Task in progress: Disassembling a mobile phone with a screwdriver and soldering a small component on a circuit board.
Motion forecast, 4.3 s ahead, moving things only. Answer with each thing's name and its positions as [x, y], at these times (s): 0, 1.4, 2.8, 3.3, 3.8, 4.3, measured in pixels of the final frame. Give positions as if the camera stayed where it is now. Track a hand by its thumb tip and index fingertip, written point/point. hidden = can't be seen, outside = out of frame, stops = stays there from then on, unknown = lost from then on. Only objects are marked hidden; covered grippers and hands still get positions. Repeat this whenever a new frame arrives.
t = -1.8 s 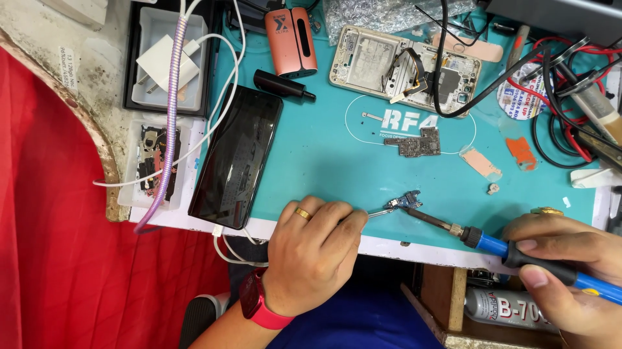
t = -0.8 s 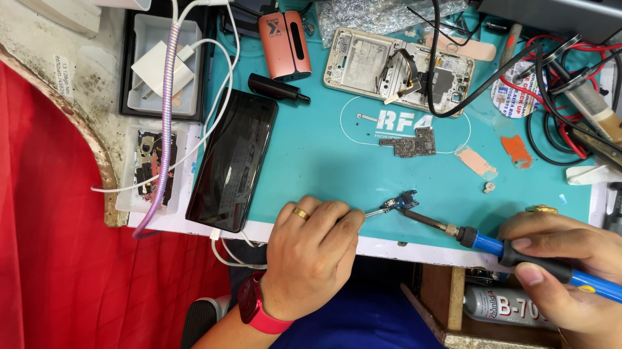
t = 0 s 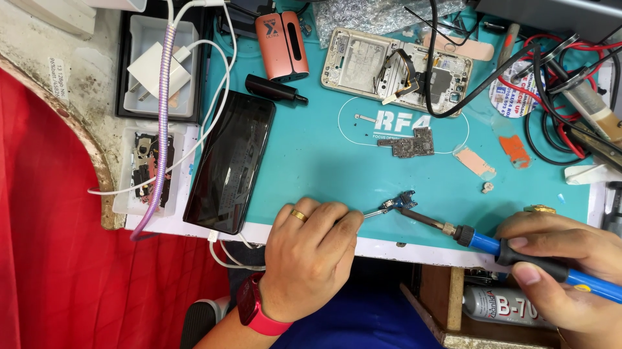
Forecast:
blue soldering iron: [517, 256] [516, 256] hidden hidden [539, 237] [536, 248]
metal tweezers: [365, 215] [366, 215] [217, 276] [222, 276] [229, 280] [317, 271]
left hand: [347, 215]/[356, 220] [346, 216]/[355, 219] [240, 255]/[217, 243] [226, 231]/[223, 233] [195, 249]/[238, 230] [319, 289]/[318, 242]

